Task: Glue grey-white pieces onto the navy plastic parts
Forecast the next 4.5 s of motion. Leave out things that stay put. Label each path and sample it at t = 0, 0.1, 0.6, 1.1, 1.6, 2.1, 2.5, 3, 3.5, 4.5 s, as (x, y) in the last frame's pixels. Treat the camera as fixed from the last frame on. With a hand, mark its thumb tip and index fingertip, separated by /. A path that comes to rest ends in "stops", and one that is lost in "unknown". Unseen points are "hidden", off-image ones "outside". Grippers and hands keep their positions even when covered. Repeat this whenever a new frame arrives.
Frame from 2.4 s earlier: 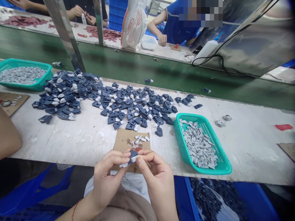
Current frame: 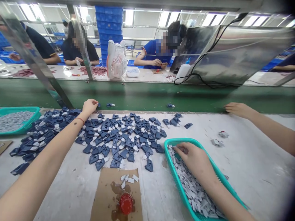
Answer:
navy plastic part with white tip: (98, 105) (95, 105) (73, 106) (29, 107) stops
navy plastic part with white tip: (111, 105) (111, 105) (101, 102) (84, 168) (91, 204) (95, 206) (97, 217) (99, 220) (100, 217) (105, 218)
small grey-white piece: hidden hidden (162, 180) (127, 205) (124, 208) (122, 213) outside outside (106, 215) outside
left hand: (101, 102)/(99, 100) (103, 102)/(102, 99) (104, 100)/(106, 99) (98, 159)/(96, 157) (98, 203)/(95, 195) (96, 206)/(97, 198) (99, 208)/(98, 213) (103, 213)/(105, 207) outside/(113, 194) outside/(116, 198)
right hand: (175, 147)/(175, 150) (176, 146)/(175, 150) (161, 176)/(163, 181) (126, 202)/(132, 209) (124, 204)/(131, 213) (123, 211)/(129, 220) outside outside (109, 214)/outside outside/(108, 215)

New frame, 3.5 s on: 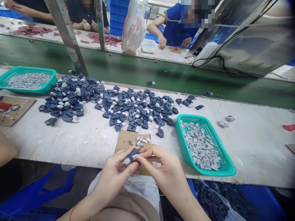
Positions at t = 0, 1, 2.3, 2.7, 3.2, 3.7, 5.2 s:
navy plastic part with white tip: (132, 156) (137, 156) hidden (112, 72) hidden hidden hidden
navy plastic part with white tip: (151, 82) (151, 82) (151, 82) (151, 82) (140, 68) (160, 65) (127, 150)
small grey-white piece: hidden hidden hidden hidden hidden (185, 137) (149, 153)
left hand: (137, 159)/(137, 146) (135, 162)/(142, 148) (140, 106)/(140, 104) (117, 75)/(114, 73) (125, 78)/(124, 75) (125, 80)/(125, 75) (127, 146)/(124, 147)
right hand: (139, 155)/(139, 161) (139, 157)/(139, 155) (183, 142)/(175, 138) (196, 126)/(186, 124) (190, 127)/(188, 129) (186, 136)/(186, 138) (150, 150)/(150, 154)

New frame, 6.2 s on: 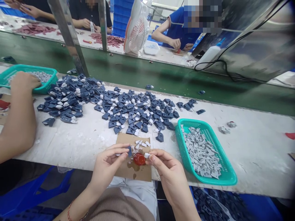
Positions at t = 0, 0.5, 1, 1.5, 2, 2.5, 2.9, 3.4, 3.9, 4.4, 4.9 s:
navy plastic part with white tip: (129, 152) (129, 160) (129, 164) (129, 166) (134, 168) (155, 160) (125, 101) (112, 76) hidden hidden hidden
navy plastic part with white tip: (150, 87) (150, 87) (150, 87) (150, 87) (150, 87) (150, 87) (150, 87) (150, 87) (150, 87) (120, 70) (142, 55)
small grey-white piece: (147, 156) (138, 160) (136, 163) (135, 163) hidden hidden hidden hidden hidden hidden hidden
left hand: (127, 153)/(128, 151) (130, 160)/(130, 150) (130, 164)/(131, 153) (129, 165)/(131, 152) (136, 166)/(135, 150) (143, 160)/(156, 158) (131, 96)/(132, 92) (113, 73)/(110, 72) (112, 75)/(110, 71) (111, 79)/(110, 76) (114, 69)/(114, 67)
right hand: (149, 155)/(149, 154) (140, 157)/(141, 158) (138, 160)/(139, 161) (137, 159)/(141, 161) (140, 155)/(129, 150) (159, 148)/(138, 142) (187, 146)/(161, 134) (211, 144)/(203, 142) (193, 134)/(185, 133) (201, 134)/(196, 133) (176, 150)/(174, 150)

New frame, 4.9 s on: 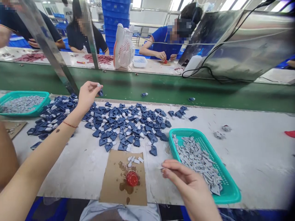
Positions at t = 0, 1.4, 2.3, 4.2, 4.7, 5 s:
navy plastic part with white tip: (100, 91) (116, 187) (110, 190) hidden hidden hidden
navy plastic part with white tip: (144, 95) (144, 95) (144, 95) (144, 95) (111, 87) (115, 79)
small grey-white piece: (161, 168) (129, 184) (121, 183) hidden hidden hidden
left hand: (100, 88)/(100, 86) (118, 182)/(116, 168) (117, 186)/(114, 173) unknown
right hand: (163, 167)/(162, 166) (130, 181)/(133, 182) (121, 180)/(127, 182) (201, 150)/(194, 148) (181, 140)/(176, 140) (185, 141)/(179, 138)

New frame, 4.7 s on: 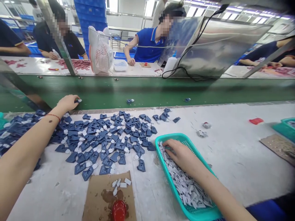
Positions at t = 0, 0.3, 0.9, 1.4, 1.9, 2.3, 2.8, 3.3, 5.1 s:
navy plastic part with white tip: (77, 101) (73, 95) (55, 198) outside outside outside outside outside (83, 102)
small grey-white piece: hidden hidden (146, 197) (117, 217) (114, 218) outside outside outside hidden
left hand: (82, 97)/(80, 95) (77, 93)/(75, 90) (71, 178)/(73, 167) outside/(83, 214) outside/(94, 217) outside outside outside (86, 97)/(85, 96)
right hand: (166, 148)/(162, 148) (170, 149)/(164, 145) (148, 195)/(148, 191) (116, 214)/(123, 213) (114, 214)/(121, 216) outside outside outside (184, 168)/(178, 162)

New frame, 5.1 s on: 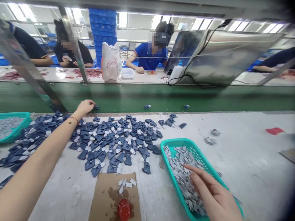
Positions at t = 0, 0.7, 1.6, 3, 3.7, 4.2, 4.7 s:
navy plastic part with white tip: (94, 106) (81, 108) stops
navy plastic part with white tip: (96, 108) hidden (114, 213) (106, 218) outside outside outside
small grey-white piece: hidden hidden outside (121, 214) outside outside outside
right hand: (190, 172)/(184, 167) (179, 154)/(175, 157) outside (120, 209)/(125, 216) outside outside outside

